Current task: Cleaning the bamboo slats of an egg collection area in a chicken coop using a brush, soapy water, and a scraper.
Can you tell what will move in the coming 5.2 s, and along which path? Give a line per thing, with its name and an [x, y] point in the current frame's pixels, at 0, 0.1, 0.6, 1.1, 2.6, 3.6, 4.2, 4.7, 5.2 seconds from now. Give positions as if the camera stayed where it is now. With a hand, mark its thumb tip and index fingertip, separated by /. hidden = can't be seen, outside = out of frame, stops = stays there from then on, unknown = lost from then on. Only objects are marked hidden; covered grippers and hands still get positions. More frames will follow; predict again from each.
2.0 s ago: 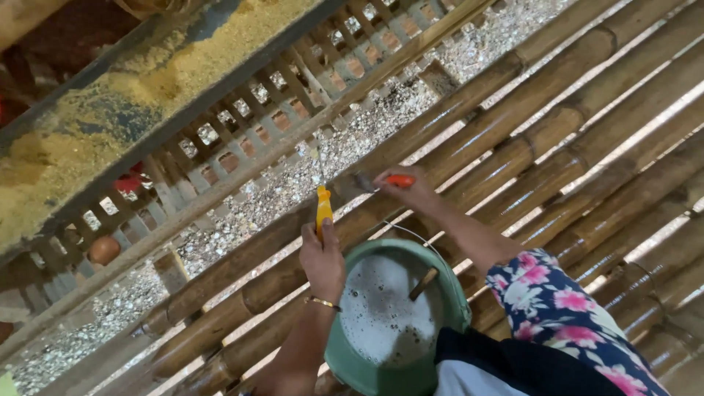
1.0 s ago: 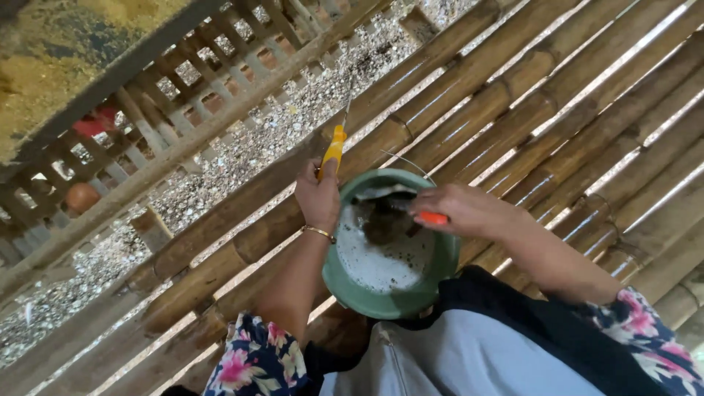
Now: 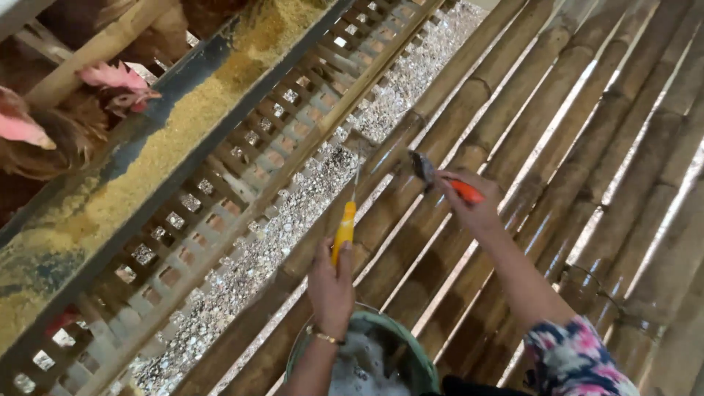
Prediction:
yellow-handled scraper: [350, 209] [355, 196] [368, 193] [365, 194] [353, 193] [272, 285] [214, 363] outside outside
orange-handled brush: [442, 180] [426, 165] [416, 142] [410, 144] [376, 200] [338, 241] [334, 216] [300, 250] [252, 301]
left hand: [346, 244]/[341, 242] [354, 228]/[350, 229] [366, 223]/[364, 223] [364, 223]/[361, 225] [353, 226]/[352, 227] [272, 329]/[276, 325] outside outside outside
right hand: [441, 183]/[437, 173] [422, 168]/[421, 160] [408, 154]/[414, 140] [399, 151]/[409, 133] [371, 211]/[371, 206] [334, 250]/[328, 240] [333, 219]/[333, 220] [299, 250]/[295, 255] [250, 297]/[248, 303]

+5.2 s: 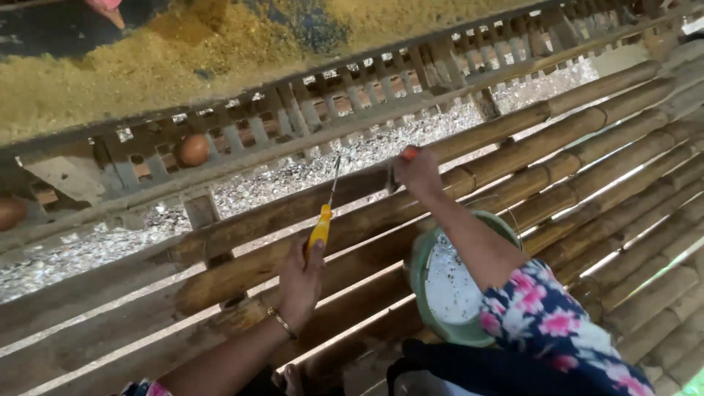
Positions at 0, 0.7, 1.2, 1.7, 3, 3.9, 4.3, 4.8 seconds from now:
yellow-handled scraper: [326, 212] [290, 221] [206, 259] [166, 289] [121, 307] [146, 290] [139, 291] [148, 290]
orange-handled brush: [400, 165] [362, 200] [340, 213] [303, 237] [195, 247] [196, 229] [183, 265] [225, 234]
left hand: [319, 240]/[321, 246] [275, 255]/[276, 248] [195, 301]/[200, 295] [162, 332]/[169, 328] [132, 344]/[143, 336] [155, 330]/[161, 321] [150, 333]/[159, 323] [159, 331]/[165, 323]
right hand: [401, 161]/[396, 165] [354, 205]/[361, 189] [333, 224]/[331, 212] [302, 248]/[301, 236] [190, 255]/[183, 249] [190, 223]/[192, 221] [198, 269]/[176, 266] [231, 244]/[227, 237]

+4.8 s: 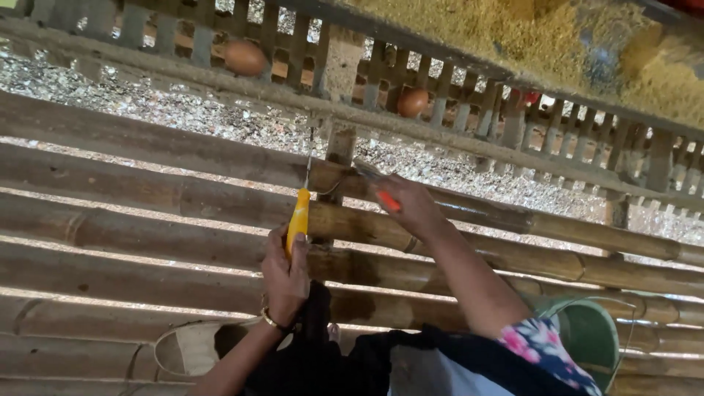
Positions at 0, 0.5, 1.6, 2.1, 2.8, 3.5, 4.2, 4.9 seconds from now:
yellow-handled scraper: [304, 196] [306, 195] [312, 197] [326, 205] [326, 209] [330, 208] [372, 211] [454, 229]
orange-handled brush: [377, 187] [399, 189] [360, 218] [395, 222] [406, 188] [412, 176] [437, 226] [656, 356]
left hand: [299, 236]/[295, 230] [302, 235]/[299, 230] [306, 239]/[302, 231] [321, 248]/[314, 241] [322, 250]/[316, 245] [325, 248]/[317, 241] [358, 244]/[352, 236] [431, 245]/[421, 243]
right hand: [379, 198]/[375, 190] [398, 187]/[397, 181] [354, 229]/[358, 217] [387, 230]/[389, 218] [408, 182]/[407, 182] [413, 170]/[419, 172] [435, 240]/[433, 223] [657, 352]/[650, 348]

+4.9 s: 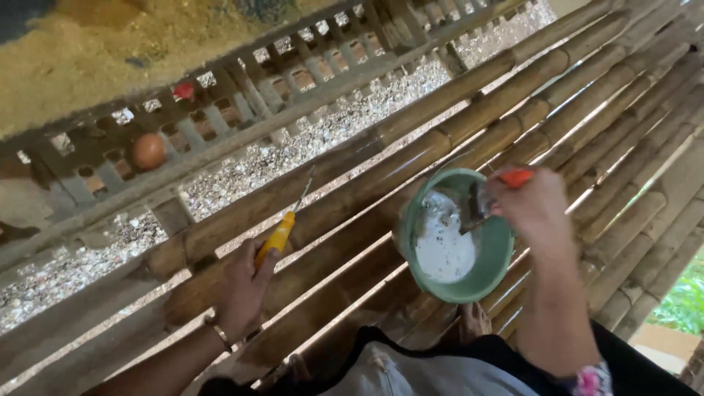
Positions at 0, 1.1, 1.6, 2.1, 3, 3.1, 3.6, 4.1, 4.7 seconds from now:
yellow-handled scraper: [289, 218] [287, 198] [287, 200] [283, 199] [268, 210] [268, 211] [270, 213] [268, 218] [239, 225]
orange-handled brush: [495, 190] [326, 192] [349, 166] [340, 170] [334, 136] [352, 136] [333, 145] [334, 131] [302, 197]
left hand: [275, 250]/[274, 252] [278, 232]/[281, 234] [278, 234]/[280, 232] [274, 233]/[277, 231] [263, 243]/[265, 239] [262, 245]/[264, 243] [264, 249]/[263, 242] [262, 253]/[264, 250] [239, 263]/[241, 260]
right hand: [492, 187]/[489, 186] [323, 204]/[320, 190] [344, 175]/[348, 160] [334, 188]/[335, 181] [331, 146]/[332, 150] [352, 137]/[355, 142] [335, 154]/[328, 154] [336, 144]/[331, 138] [313, 210]/[316, 213]

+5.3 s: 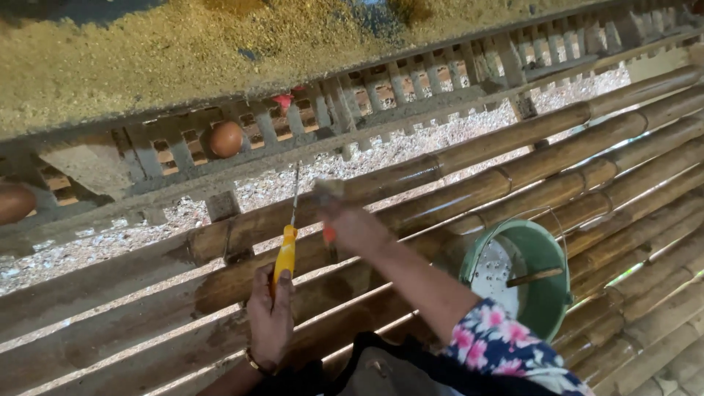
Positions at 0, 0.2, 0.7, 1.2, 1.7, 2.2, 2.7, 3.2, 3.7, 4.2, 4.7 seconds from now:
yellow-handled scraper: [289, 232] [286, 235] [294, 229] [303, 225] [313, 228] stops
orange-handled brush: [327, 213] [408, 172] [386, 190] [385, 217] [435, 198] [412, 209] [399, 213] [426, 191] [424, 196] [404, 220] [435, 218]
left hand: [283, 273]/[285, 268] [281, 275]/[282, 268] [286, 270]/[288, 266] [296, 263]/[298, 265] [303, 267]/[303, 261] [304, 268]/[305, 263] [302, 267]/[304, 263] [305, 270]/[307, 269] [305, 269]/[305, 263] stops
right hand: [335, 222]/[322, 216] [400, 187]/[399, 177] [387, 204]/[384, 203] [376, 227]/[377, 217] [429, 200]/[425, 193] [407, 208]/[407, 206] [391, 226]/[389, 216] [416, 199]/[418, 190] [412, 201]/[418, 193] [402, 217]/[398, 216] [435, 211]/[432, 213]

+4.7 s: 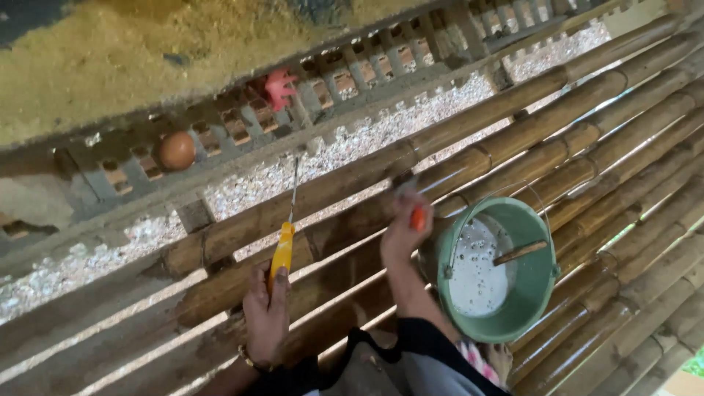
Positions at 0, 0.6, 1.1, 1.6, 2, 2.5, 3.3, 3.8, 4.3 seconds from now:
yellow-handled scraper: [287, 229] [283, 231] [271, 234] [258, 238] [243, 249] [243, 249] [228, 261] [217, 266] [252, 247]
orange-handled brush: [411, 204] [396, 186] [364, 201] [342, 211] [406, 187] [391, 202] [291, 254] [293, 255] [378, 212]
left hand: [281, 270]/[282, 263] [277, 274]/[278, 265] [269, 276]/[271, 271] [257, 280]/[260, 276] [245, 292]/[246, 285] [245, 294]/[246, 289] [231, 308]/[233, 300] [222, 313]/[227, 305] [253, 290]/[258, 284]
right hand: [410, 197]/[408, 199] [391, 192]/[389, 183] [358, 203]/[371, 200] [339, 222]/[336, 218] [398, 189]/[399, 184] [387, 197]/[390, 199] [295, 265]/[281, 256] [297, 266]/[284, 257] [377, 212]/[375, 205]

